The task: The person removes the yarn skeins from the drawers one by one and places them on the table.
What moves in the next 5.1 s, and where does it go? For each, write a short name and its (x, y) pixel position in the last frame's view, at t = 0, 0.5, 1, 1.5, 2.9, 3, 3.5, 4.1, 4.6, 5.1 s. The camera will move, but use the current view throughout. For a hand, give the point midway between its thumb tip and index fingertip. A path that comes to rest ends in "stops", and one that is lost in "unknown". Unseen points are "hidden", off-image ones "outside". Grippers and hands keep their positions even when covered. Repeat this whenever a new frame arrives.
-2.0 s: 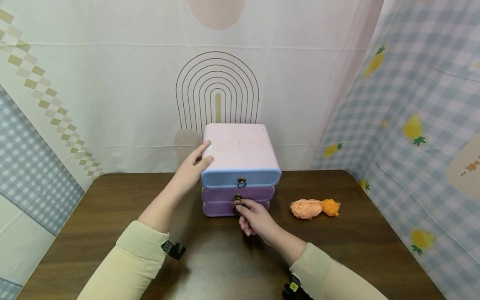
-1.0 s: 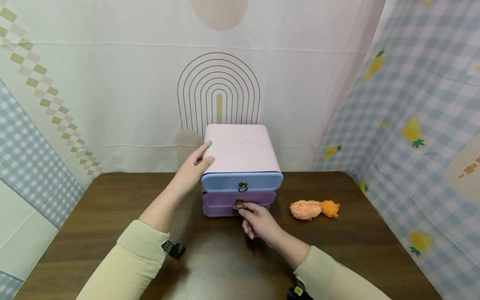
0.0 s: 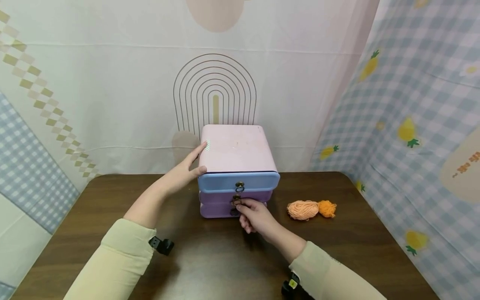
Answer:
purple drawer with ring pull: (235, 197) (236, 197) (235, 196) (235, 197) (238, 206) (238, 207) (239, 213) (239, 215) stops
coral pink yarn skein: hidden hidden hidden hidden (251, 197) (250, 199) (252, 209) (252, 214) stops
neon green yarn ball: hidden hidden hidden hidden (221, 199) (221, 201) (221, 210) (221, 215) stops
left hand: (209, 153) (209, 158) (212, 164) (212, 162) (210, 151) (210, 150) stops
right hand: (237, 205) (237, 205) (238, 206) (237, 207) (239, 221) (239, 222) (240, 234) (240, 241) stops

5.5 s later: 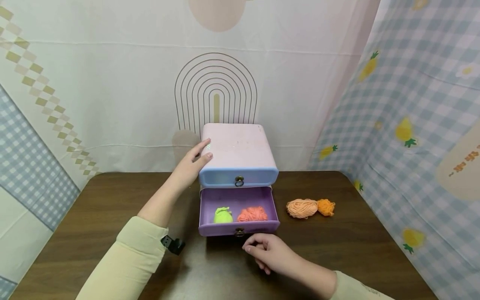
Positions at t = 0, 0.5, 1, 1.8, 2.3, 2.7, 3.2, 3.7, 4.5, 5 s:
coral pink yarn skein: (252, 215) (252, 215) (252, 215) (252, 215) (250, 215) (251, 215) (253, 213) (252, 206) (268, 195) (291, 200)
right hand: (245, 249) (249, 237) (255, 214) (255, 213) (253, 215) (254, 216) (256, 215) (254, 207) (269, 196) (292, 202)

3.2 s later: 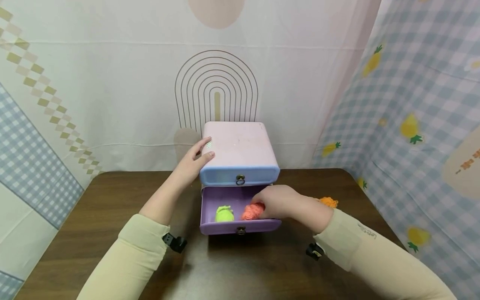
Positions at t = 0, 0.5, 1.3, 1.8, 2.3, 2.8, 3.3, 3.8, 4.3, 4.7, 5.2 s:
coral pink yarn skein: (253, 212) (253, 205) (269, 195) (292, 200) (305, 219) (308, 223) (304, 222) stops
right hand: (258, 214) (255, 206) (271, 195) (294, 201) (306, 220) (308, 224) (311, 221) (309, 215) (303, 207) (295, 202) (271, 203)

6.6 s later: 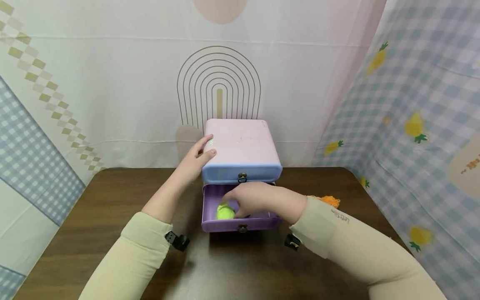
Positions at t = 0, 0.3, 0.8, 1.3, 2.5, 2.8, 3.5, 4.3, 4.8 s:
neon green yarn ball: (225, 213) (223, 214) (223, 214) (229, 207) (269, 197) (285, 199) (323, 211) (331, 218) (335, 222)
right hand: (230, 211) (227, 214) (227, 214) (232, 207) (273, 199) (290, 200) (325, 212) (333, 218) (330, 213)

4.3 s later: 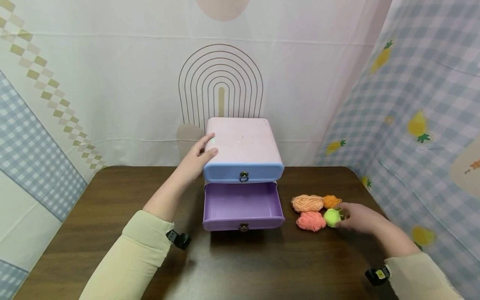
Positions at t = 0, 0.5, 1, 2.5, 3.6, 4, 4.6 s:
right hand: (335, 217) (332, 213) (314, 228) (255, 240) (246, 242) (243, 239) (241, 235)

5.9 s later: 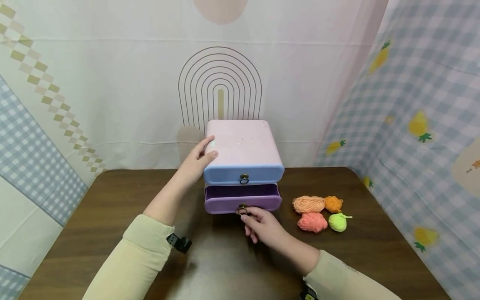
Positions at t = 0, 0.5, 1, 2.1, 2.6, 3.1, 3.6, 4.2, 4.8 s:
purple drawer with ring pull: (243, 202) (242, 194) stops
right hand: (241, 215) (240, 203) (240, 201) (247, 209) (245, 213) (244, 214) (238, 214) stops

